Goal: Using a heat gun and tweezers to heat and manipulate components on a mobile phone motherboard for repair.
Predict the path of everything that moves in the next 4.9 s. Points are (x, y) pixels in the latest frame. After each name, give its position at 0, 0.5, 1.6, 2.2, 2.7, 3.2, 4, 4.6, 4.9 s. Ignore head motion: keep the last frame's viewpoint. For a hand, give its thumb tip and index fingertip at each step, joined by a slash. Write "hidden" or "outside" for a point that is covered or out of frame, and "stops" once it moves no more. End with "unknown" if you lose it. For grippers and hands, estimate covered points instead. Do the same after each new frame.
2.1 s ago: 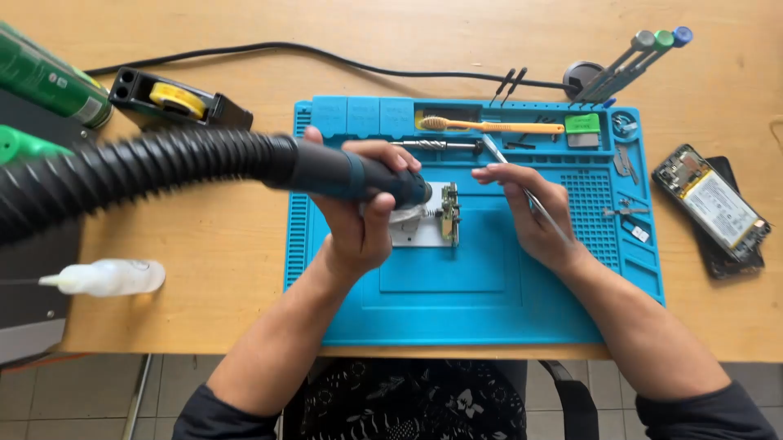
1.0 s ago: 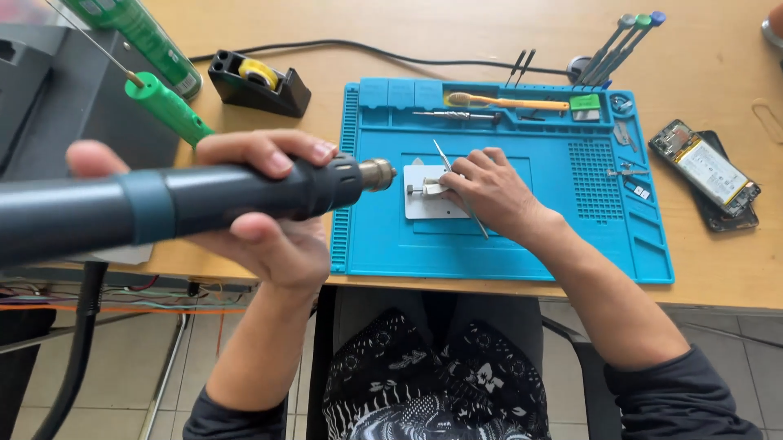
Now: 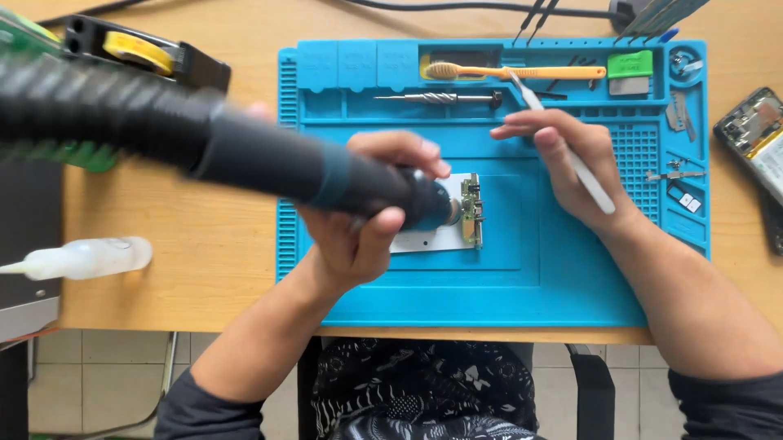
dark hot air gun with ribbed hose: (330, 175) (324, 198) (337, 197) (340, 195) (333, 186) (333, 188) (335, 184) stops
long metal tweezers: (563, 144) (573, 138) (622, 166) (605, 160) (585, 152) (589, 154) (586, 163) (579, 163) (580, 159)
left hand: (394, 214)/(344, 110) (401, 219)/(409, 182) (407, 208)/(416, 160) (407, 206)/(416, 153) (399, 200)/(403, 143) (397, 203)/(404, 143) (396, 202)/(347, 126) (392, 205)/(303, 124) (393, 204)/(310, 125)
right hand: (542, 136)/(505, 124) (554, 128)/(526, 100) (555, 169)/(527, 170) (547, 159)/(528, 157) (547, 150)/(524, 146) (553, 159)/(534, 159) (549, 168)/(529, 173) (541, 172)/(526, 175) (542, 164)/(524, 166)

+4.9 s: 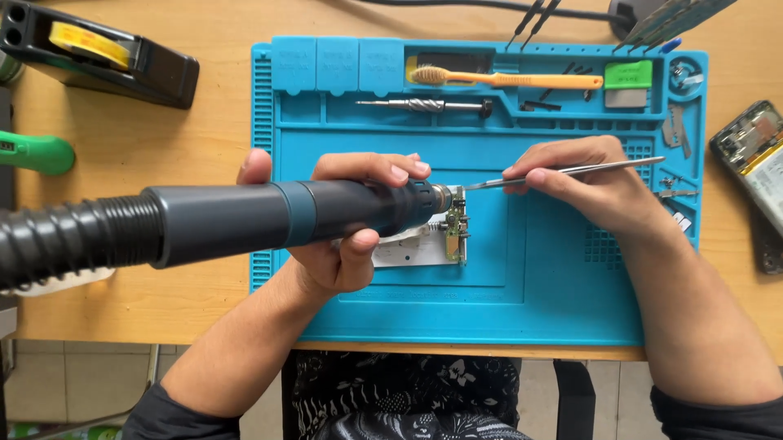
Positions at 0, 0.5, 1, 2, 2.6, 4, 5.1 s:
dark hot air gun with ribbed hose: (297, 214) (294, 215) (299, 212) (300, 211) (308, 214) (310, 224) (305, 227)
long metal tweezers: (565, 172) (558, 171) (557, 160) (563, 160) (589, 147) (585, 150) (601, 154)
left hand: (361, 235)/(266, 155) (360, 236)/(262, 157) (363, 233)/(265, 154) (363, 231)/(273, 152) (371, 233)/(287, 156) (376, 240)/(385, 190) (372, 241)/(356, 177)
right hand: (527, 177)/(509, 177) (527, 173)/(505, 171) (547, 152)/(508, 149) (533, 162)/(513, 149) (548, 147)/(527, 151) (546, 150)/(521, 154) (566, 149)/(533, 156)

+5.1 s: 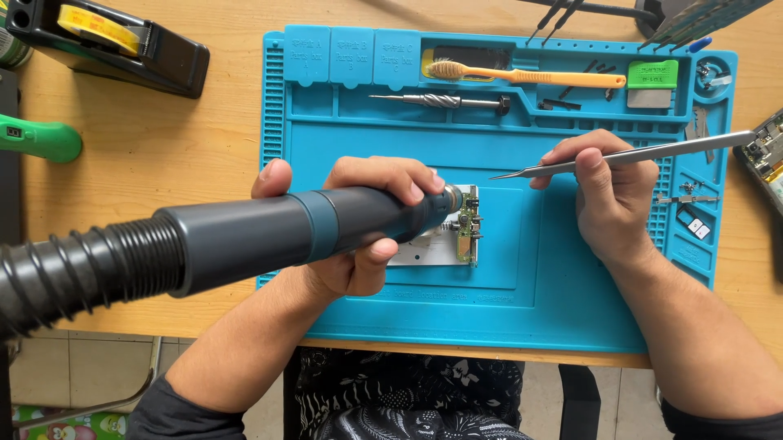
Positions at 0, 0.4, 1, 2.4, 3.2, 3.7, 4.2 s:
left hand: (387, 243)/(372, 176) (387, 243)/(368, 167) (394, 245)/(383, 177) (385, 241)/(399, 178) (392, 246)/(388, 177) (389, 252)/(327, 183) (387, 244)/(372, 175)

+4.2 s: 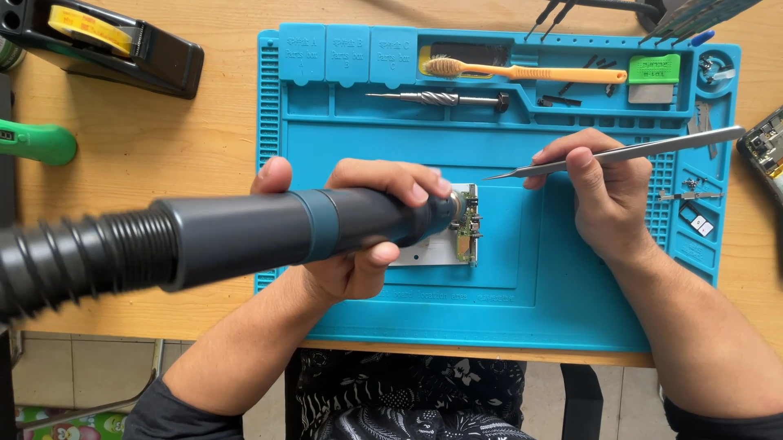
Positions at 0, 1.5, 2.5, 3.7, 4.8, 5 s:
dark hot air gun with ribbed hose: (319, 225) (332, 243) (319, 222) (312, 222) (311, 231) (319, 234)
long metal tweezers: (615, 155) (609, 158) (603, 164) (585, 174) stops
left hand: (385, 246)/(368, 176) (391, 263)/(301, 193) (382, 242)/(292, 167) (378, 242)/(291, 169) (381, 245)/(368, 177) (387, 253)/(326, 184)
right hand: (572, 153)/(539, 156) (569, 157)/(537, 159) (538, 164)/(539, 145) (529, 171)/(525, 151) (526, 170)/(519, 153) (524, 172)/(519, 154)

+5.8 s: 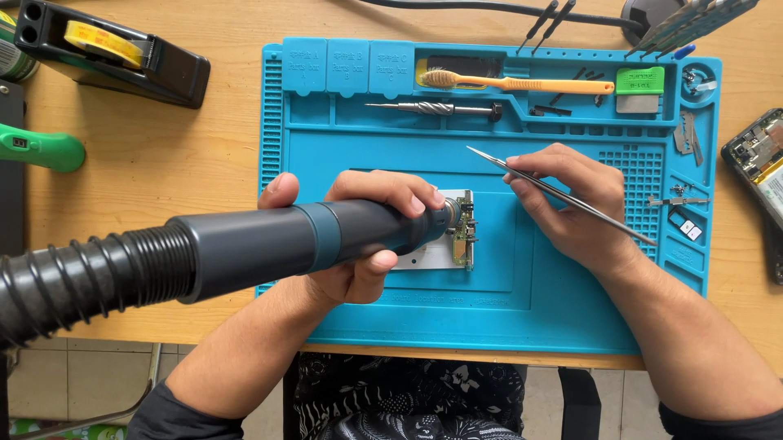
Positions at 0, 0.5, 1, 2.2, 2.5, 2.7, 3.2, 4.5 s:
dark hot air gun with ribbed hose: (322, 236) (312, 223) (309, 217) (342, 217) (344, 207) (349, 208) (342, 213) (323, 236)
long metal tweezers: (562, 196) (624, 200) hidden (512, 278) (504, 266) (505, 270) (504, 269) (598, 173)
left hand: (387, 256)/(331, 187) (376, 244)/(291, 171) (372, 240)/(281, 167) (393, 250)/(310, 161) (391, 244)/(315, 152) (396, 243)/(321, 149) (392, 247)/(311, 158) (378, 258)/(289, 179)
right hand: (512, 181)/(510, 166) (595, 177)/(589, 147) unknown

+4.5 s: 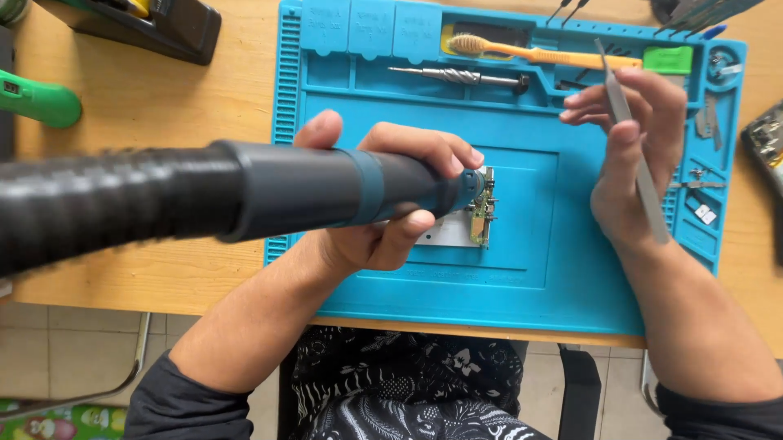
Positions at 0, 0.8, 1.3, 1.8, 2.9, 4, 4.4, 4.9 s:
dark hot air gun with ribbed hose: (365, 187) (343, 180) (340, 182) (348, 180) (340, 170) (355, 170) (351, 170) (348, 160)
long metal tweezers: (633, 144) (640, 179) (640, 183) (631, 181) (623, 201) (617, 206) (626, 204) (625, 203)
left hand: (417, 217)/(338, 117) (427, 204)/(438, 156) (427, 206)/(437, 161) (432, 205)/(448, 156) (421, 196)/(428, 144) (431, 193)/(439, 141) (429, 190)/(434, 140) (421, 191)/(387, 107)
right hand: (624, 125)/(614, 78) (588, 156)/(584, 137) (596, 178)/(574, 177) (557, 167)/(560, 157) (538, 189)/(536, 189) (531, 191)/(529, 192) (539, 188)/(538, 191) (539, 189)/(537, 192)

